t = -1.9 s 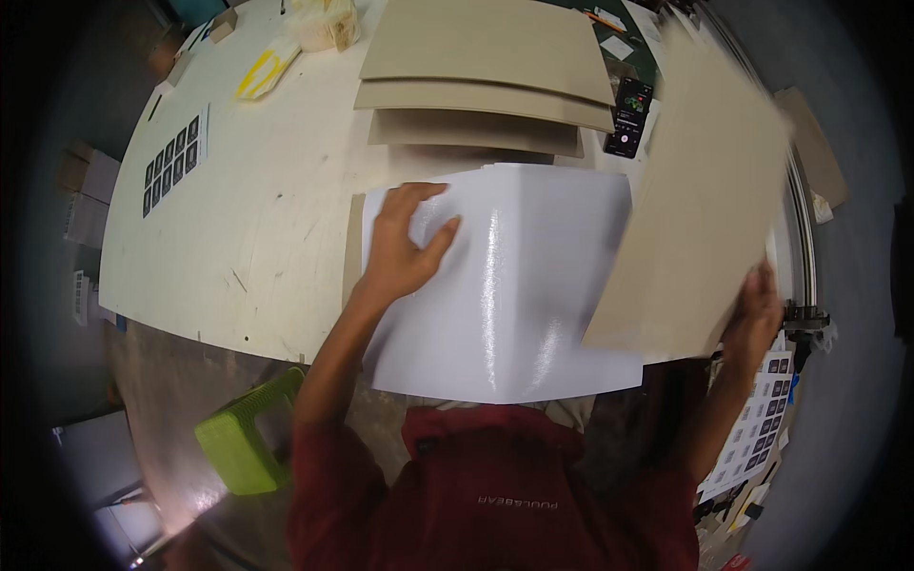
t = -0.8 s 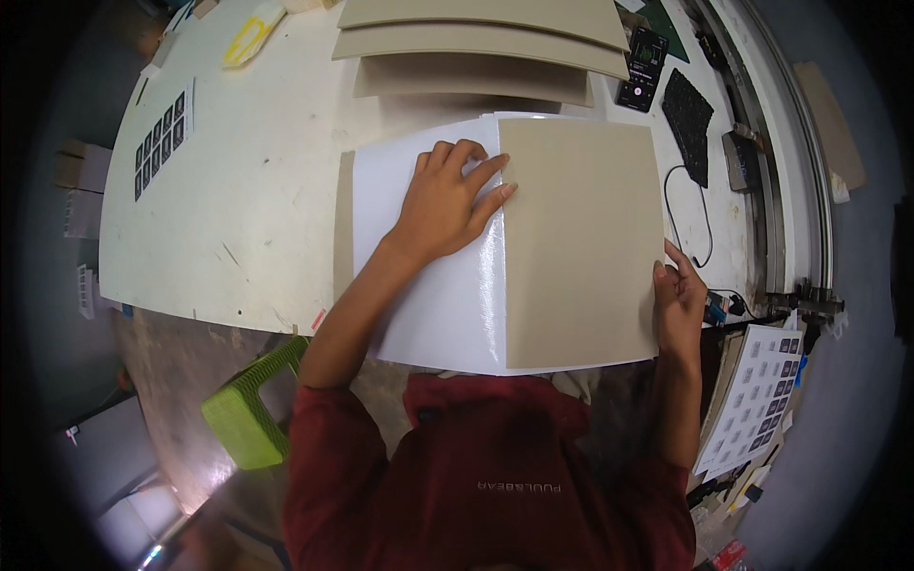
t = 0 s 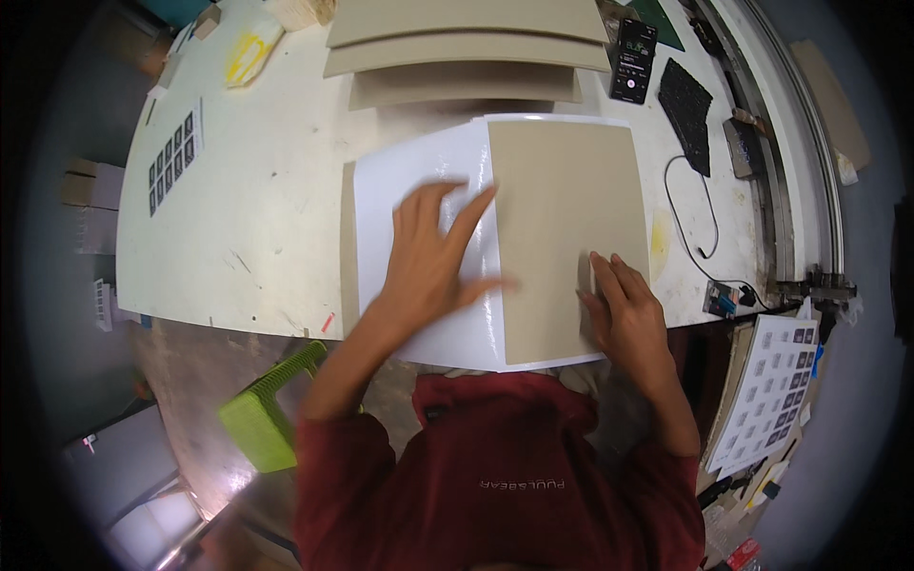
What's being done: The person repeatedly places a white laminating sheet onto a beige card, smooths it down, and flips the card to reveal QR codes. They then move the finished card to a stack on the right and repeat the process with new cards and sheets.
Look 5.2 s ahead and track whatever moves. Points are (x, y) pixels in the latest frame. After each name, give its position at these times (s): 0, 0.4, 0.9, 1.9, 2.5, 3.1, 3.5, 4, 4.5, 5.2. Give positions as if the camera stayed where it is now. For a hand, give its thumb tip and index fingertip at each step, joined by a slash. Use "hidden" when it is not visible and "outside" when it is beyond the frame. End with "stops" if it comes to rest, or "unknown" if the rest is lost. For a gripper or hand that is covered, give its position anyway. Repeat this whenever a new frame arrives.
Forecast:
glossy white sheet printed with QR codes: (478, 257) (464, 253) (569, 245) (556, 240) (621, 257) (621, 257) (621, 257) (621, 257) (621, 257) hidden
glossy white sheet printed with QR codes: (765, 393) (765, 393) (765, 393) (765, 393) (759, 407) (893, 322) (844, 179) (804, 142) (789, 108) (503, 240)
left hand: (502, 286)/(489, 188) (370, 361)/(272, 385) (570, 302)/(528, 213) (512, 269)/(494, 200) (565, 248)/(564, 168) (772, 258)/(800, 229) (812, 179)/(790, 154) (783, 98)/(774, 94) unknown
right hand: (591, 293)/(598, 255) (589, 300)/(595, 263) (696, 264)/(696, 231) (746, 376)/(765, 384) (776, 461)/(778, 470) (887, 347)/(886, 349) (850, 228)/(839, 245) (816, 245)/(842, 229) (890, 265)/(897, 236) (590, 150)/(582, 121)

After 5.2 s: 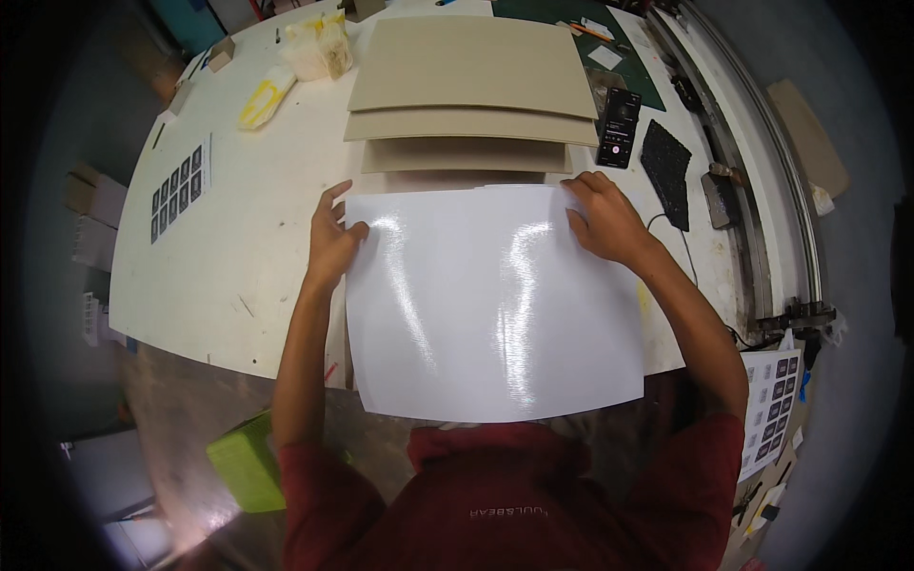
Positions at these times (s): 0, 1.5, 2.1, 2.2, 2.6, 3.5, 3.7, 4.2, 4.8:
glossy white sheet printed with QR codes: (496, 300) (498, 305) (498, 305) (498, 305) (471, 318) (476, 324) (475, 327) (475, 335) (440, 308)
beige cardboard sheet: (468, 64) (481, 60) (698, 103) (688, 181) (562, 294) (559, 298) (559, 297) (552, 300) (564, 300)
left hand: (363, 230)/(351, 184) (348, 291)/(321, 264) (398, 281)/(381, 246) (436, 264)/(425, 234) (479, 236)/(478, 214) (489, 250)/(489, 223) (496, 257)/(488, 222) (505, 292)/(487, 223) (396, 402)/(318, 401)
right hand: (576, 214)/(569, 188) (472, 124)/(488, 82) (790, 165)/(793, 150) (769, 234)/(769, 220) (647, 296)/(648, 273) (641, 299)/(641, 278) (643, 298)/(642, 278) (637, 315)/(646, 299) (552, 371)/(563, 335)

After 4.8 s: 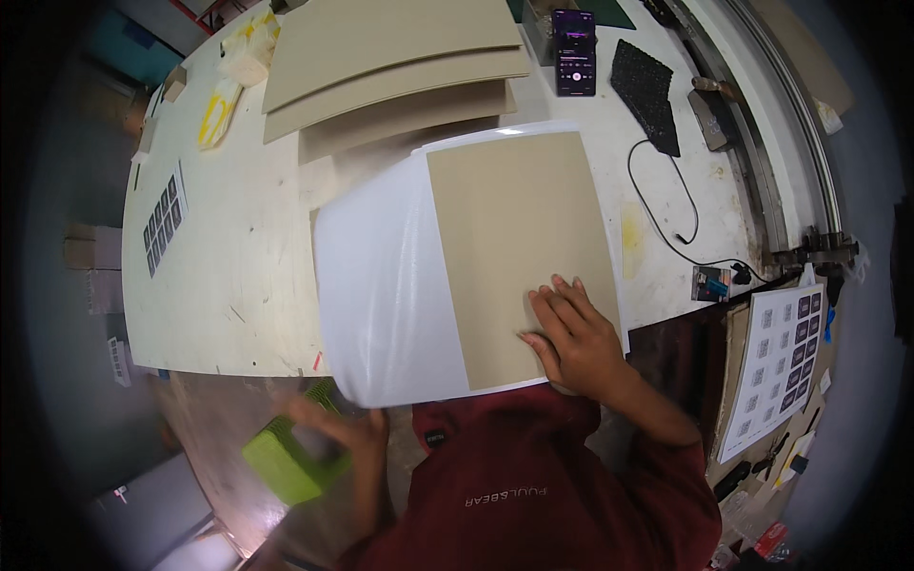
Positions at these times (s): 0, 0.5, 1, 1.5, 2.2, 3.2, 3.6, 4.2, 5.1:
glossy white sheet printed with QR codes: (414, 278) (525, 257) (523, 259) (515, 258) (512, 260) (519, 263) stops
glossy white sheet printed with QR codes: (775, 360) (775, 360) (775, 360) (775, 360) (775, 360) (762, 359) (753, 357) (865, 350) (824, 129)
left hand: (381, 381)/(298, 393) (524, 312)/(465, 243) (526, 313)/(467, 246) (525, 317)/(461, 246) (438, 208)/(439, 196) (385, 285)/(362, 253) (356, 257)/(340, 228) (624, 244)/(683, 204) (789, 123)/(758, 96)
right hand: (531, 333)/(536, 294) (676, 274)/(671, 231) (504, 296)/(496, 233) (544, 296)/(565, 224) (549, 190)/(574, 166) (789, 377)/(792, 405) (782, 394)/(782, 421) (864, 431)/(865, 432) (853, 189)/(846, 200)

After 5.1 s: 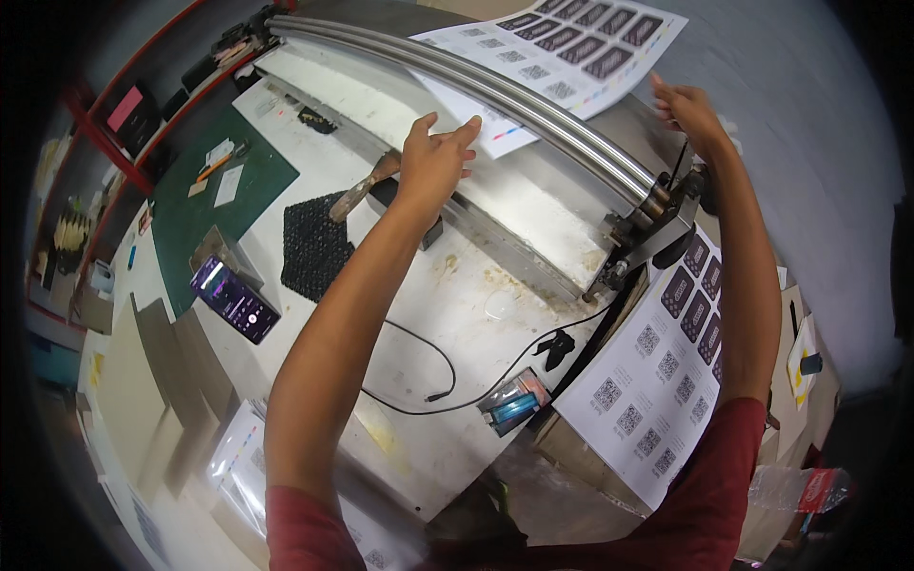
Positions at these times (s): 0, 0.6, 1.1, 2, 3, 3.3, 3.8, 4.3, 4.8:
glossy white sheet printed with QR codes: (543, 64) (230, 217) hidden (275, 542) (280, 545) (278, 549) (283, 548) (288, 548) (294, 554)
beige cardboard sheet: (136, 393) (136, 393) (136, 393) (136, 393) (299, 457) (309, 502) stops
left hand: (476, 125)/(434, 124) (126, 273)/(148, 229) unknown
right hand: (649, 80)/(652, 101) (550, 214)/(537, 186) (70, 363)/(52, 260) (236, 436)/(217, 421) (350, 467)/(352, 431) (358, 477)/(356, 457) (364, 472)/(363, 451) stops

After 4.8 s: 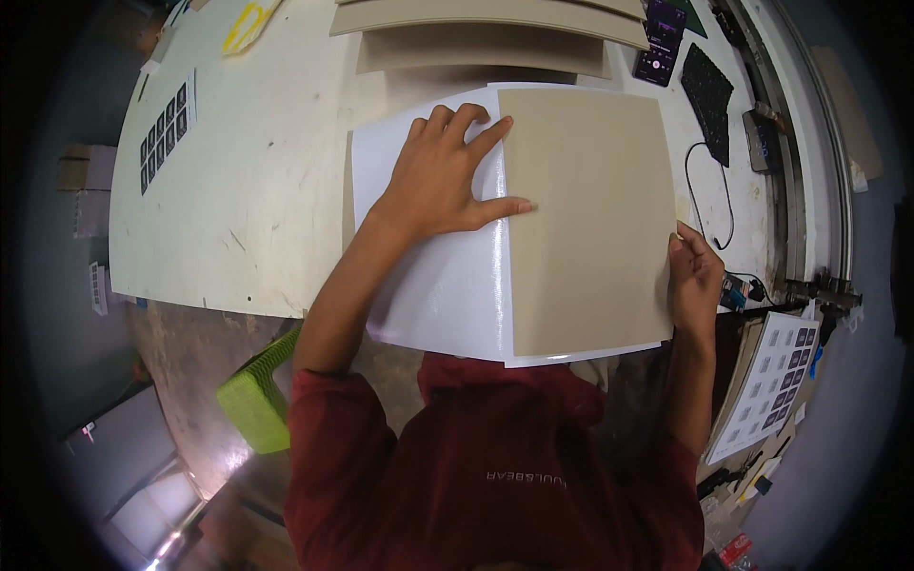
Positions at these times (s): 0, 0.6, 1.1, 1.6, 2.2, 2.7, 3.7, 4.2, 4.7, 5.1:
glossy white sheet printed with QR codes: (486, 257) (490, 242) (434, 250) (595, 216) (578, 217) (605, 218) (655, 239) stops
glossy white sheet printed with QR codes: (765, 383) (765, 383) (765, 383) (765, 383) (765, 383) (765, 383) (840, 404) (888, 306) (857, 175) (856, 154)
left hand: (521, 205)/(503, 123) (514, 299)/(498, 179) (445, 352)/(328, 316) (582, 270)/(527, 182) (579, 281)/(528, 188) (550, 260)/(497, 176) (414, 129)/(381, 81) (800, 199)/(813, 184) (824, 142)/(803, 125) (800, 70)/(792, 56)
right hand: (673, 238)/(669, 225) (590, 286)/(600, 246) (593, 290)/(604, 248) (599, 255)/(583, 189) (581, 245)/(578, 170) (709, 349)/(738, 322) (800, 491)/(797, 491) (875, 349)/(877, 356) (878, 264)/(864, 267) (844, 227)/(859, 225)

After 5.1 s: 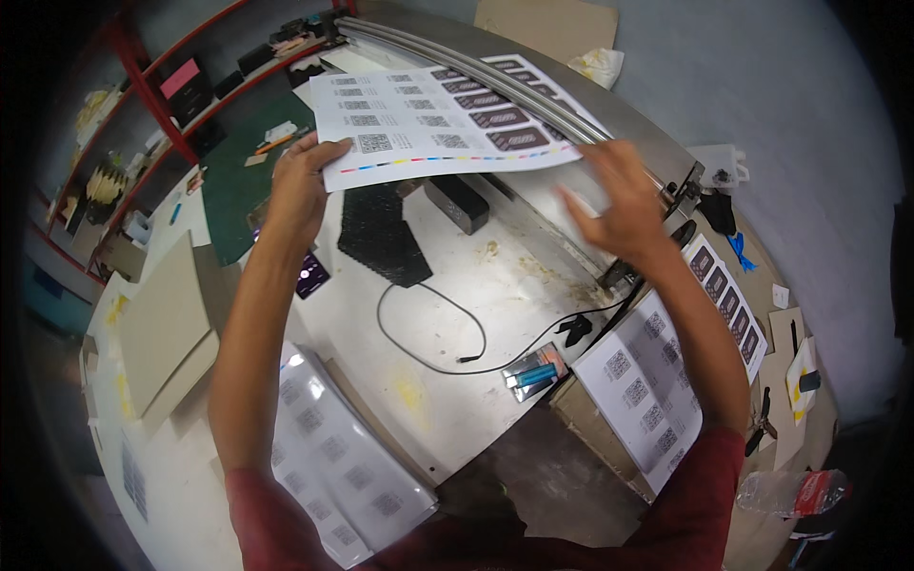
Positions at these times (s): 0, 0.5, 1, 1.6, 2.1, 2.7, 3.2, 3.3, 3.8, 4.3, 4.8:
glossy white sheet printed with QR codes: (443, 121) hidden (282, 506) (278, 488) (288, 485) (288, 485) (288, 501) (290, 500) (294, 503) (300, 513) (301, 515)
beige cardboard sheet: (164, 317) (164, 317) (164, 317) (164, 317) (157, 327) (323, 379) (325, 455) (327, 456) (329, 455) (325, 456) (309, 467)
right hand: (577, 172)/(589, 142) (602, 113)/(597, 34) (281, 373)/(260, 347) (263, 383)/(246, 366) (186, 338)/(164, 312) (353, 371)/(363, 311) (358, 396)/(354, 362) (360, 396)/(354, 362) (358, 395)/(356, 361) (355, 397)/(352, 362) (344, 471)/(324, 446)

